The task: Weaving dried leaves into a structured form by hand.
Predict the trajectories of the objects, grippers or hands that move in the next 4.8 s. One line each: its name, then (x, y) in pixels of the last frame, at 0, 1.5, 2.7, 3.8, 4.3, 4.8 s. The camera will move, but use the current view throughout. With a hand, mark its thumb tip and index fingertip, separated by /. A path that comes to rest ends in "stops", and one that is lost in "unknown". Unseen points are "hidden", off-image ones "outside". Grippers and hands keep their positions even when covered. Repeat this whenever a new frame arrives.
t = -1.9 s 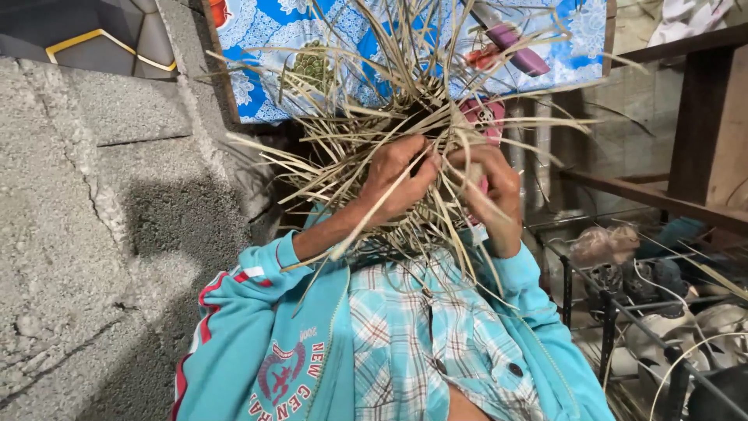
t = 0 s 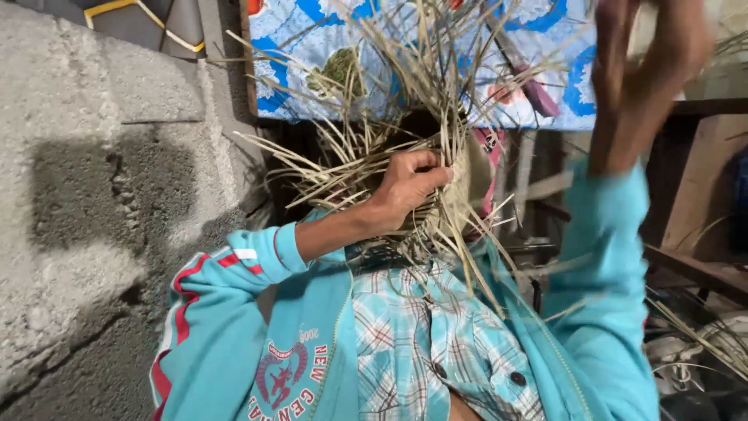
partly woven dried-leaf basket with loose strips: (427, 175) (439, 181) (446, 179) stops
left hand: (457, 170)/(451, 173) (437, 178)/(431, 166) (448, 164)/(429, 183) (438, 178)/(438, 186) (444, 176)/(436, 184) (441, 169)/(436, 187)

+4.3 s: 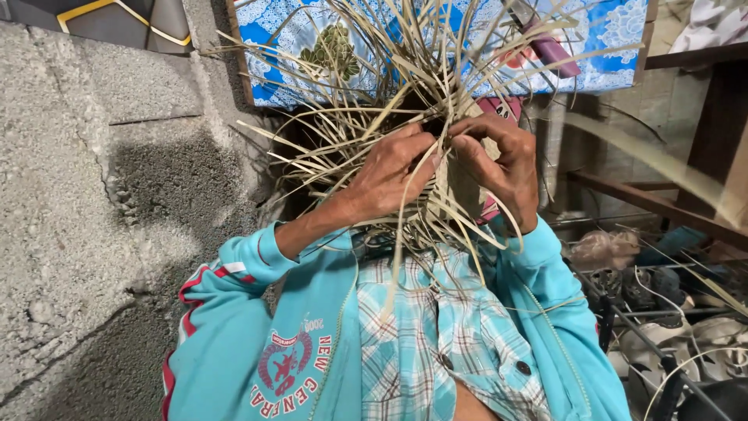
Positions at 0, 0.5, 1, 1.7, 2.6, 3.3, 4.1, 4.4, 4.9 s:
left hand: (434, 155)/(426, 165) (431, 148)/(427, 167) (432, 146)/(428, 168) (432, 138)/(416, 167) (431, 138)/(431, 149) (423, 160)/(426, 168) (428, 166)/(432, 169) (425, 162)/(430, 167) (433, 167)/(431, 167)
right hand: (452, 136)/(450, 132) (446, 151)/(448, 149) (449, 183)/(445, 175) (449, 181)/(443, 171) (449, 177)/(442, 169) (455, 177)/(448, 169) (455, 172)/(449, 167) stops

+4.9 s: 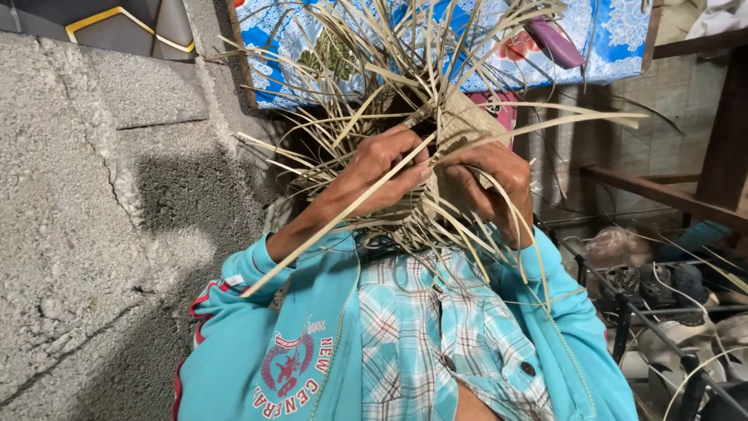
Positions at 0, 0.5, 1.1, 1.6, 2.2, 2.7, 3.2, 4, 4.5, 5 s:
left hand: (428, 163)/(426, 164) (418, 153)/(423, 151) (415, 165)/(415, 161) (414, 169)/(419, 163) (421, 172)/(421, 168) (416, 176)/(409, 172) (416, 166)/(406, 174) (419, 175)/(406, 167) (421, 169)/(426, 141) (407, 158)/(404, 134)
right hand: (448, 165)/(443, 161) (446, 164)/(441, 160) (448, 168)/(440, 163) (446, 178)/(440, 170) (439, 165)/(436, 152) (425, 165)/(427, 162) (424, 155)/(427, 158) (419, 149)/(418, 153) (417, 150)/(417, 151) (422, 144)/(423, 148)

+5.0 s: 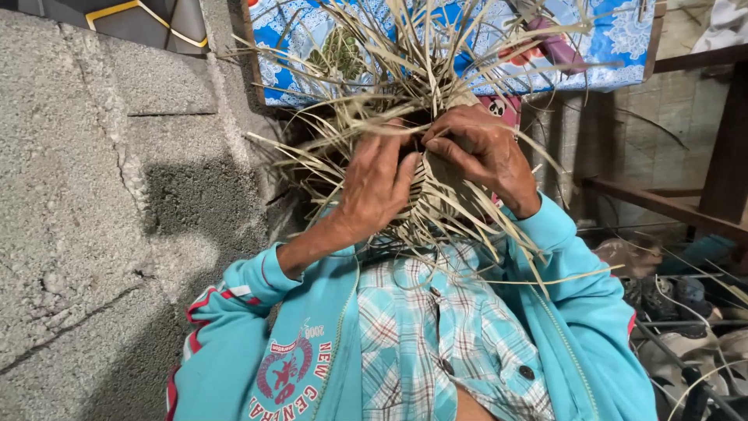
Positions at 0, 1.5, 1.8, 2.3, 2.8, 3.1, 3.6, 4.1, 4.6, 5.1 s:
left hand: (411, 154)/(409, 131) (416, 167)/(419, 164) (416, 168)/(416, 171) (424, 166)/(426, 174) (421, 161)/(429, 169) (426, 163)/(432, 169) (413, 158)/(423, 152) (425, 149)/(426, 154) (432, 160)/(430, 161) (425, 155)/(423, 159)
right hand: (427, 141)/(428, 145) (426, 166)/(425, 152) (423, 169)/(428, 161) (434, 207)/(439, 205) (467, 273)/(469, 269) (485, 291)/(480, 287) (480, 190)/(479, 179) (460, 174)/(458, 155) (452, 174)/(452, 163) (440, 179)/(439, 172)

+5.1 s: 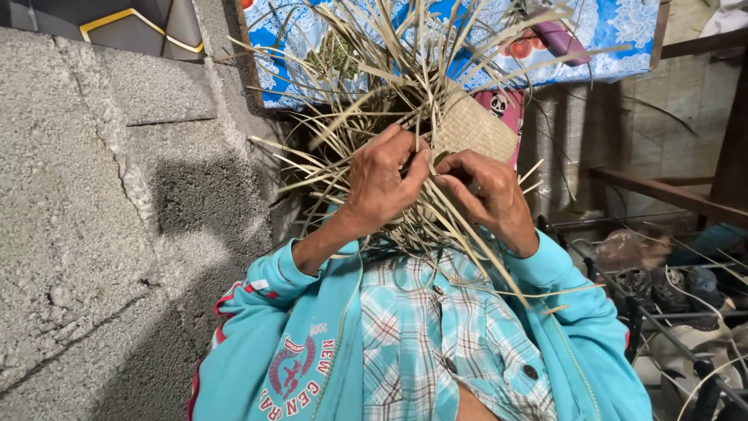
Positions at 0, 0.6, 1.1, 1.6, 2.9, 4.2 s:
left hand: (421, 153)/(420, 157) (428, 149)/(429, 162) (432, 161)/(432, 163) (428, 144)/(421, 173) (434, 144)/(418, 176) (433, 152)/(435, 166)
right hand: (437, 177)/(436, 170) (442, 180)/(443, 184) (448, 174)/(447, 179) (443, 178)/(444, 182) (444, 173)/(444, 176) (446, 174)/(445, 174)

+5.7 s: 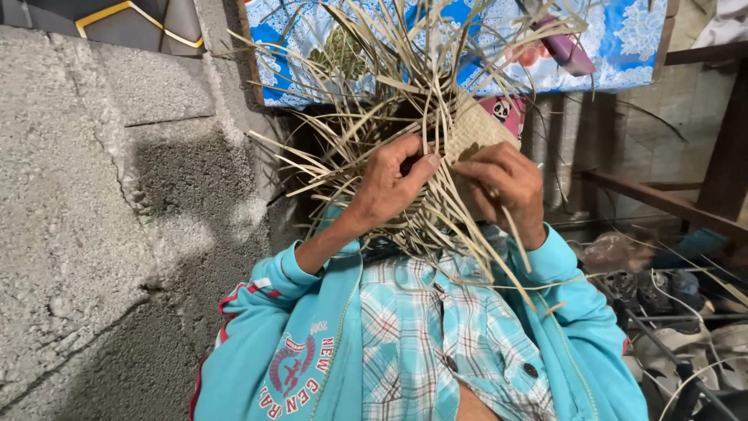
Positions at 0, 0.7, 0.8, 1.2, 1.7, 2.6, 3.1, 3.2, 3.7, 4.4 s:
partly woven dried-leaf basket with loose strips: (439, 157) (432, 155) (430, 156) (432, 158) (425, 163) (429, 161) (431, 160) (432, 160) (428, 160) (426, 162)
left hand: (429, 152)/(426, 171) (419, 160)/(420, 171) (415, 161)/(418, 169) (417, 166)/(418, 167) (416, 166)/(414, 167) (424, 163)/(427, 169) (425, 171)/(427, 170) (428, 171)/(430, 171) (427, 159)/(427, 164) (412, 153)/(426, 161)
right hand: (464, 172)/(456, 168) (467, 153)/(460, 147) (480, 152)/(471, 147) (581, 210)/(575, 199) (436, 160)/(421, 145) (465, 144)/(465, 141) (467, 190)/(468, 187) (457, 223)/(449, 213) (428, 223)/(416, 209) (444, 180)/(436, 171)

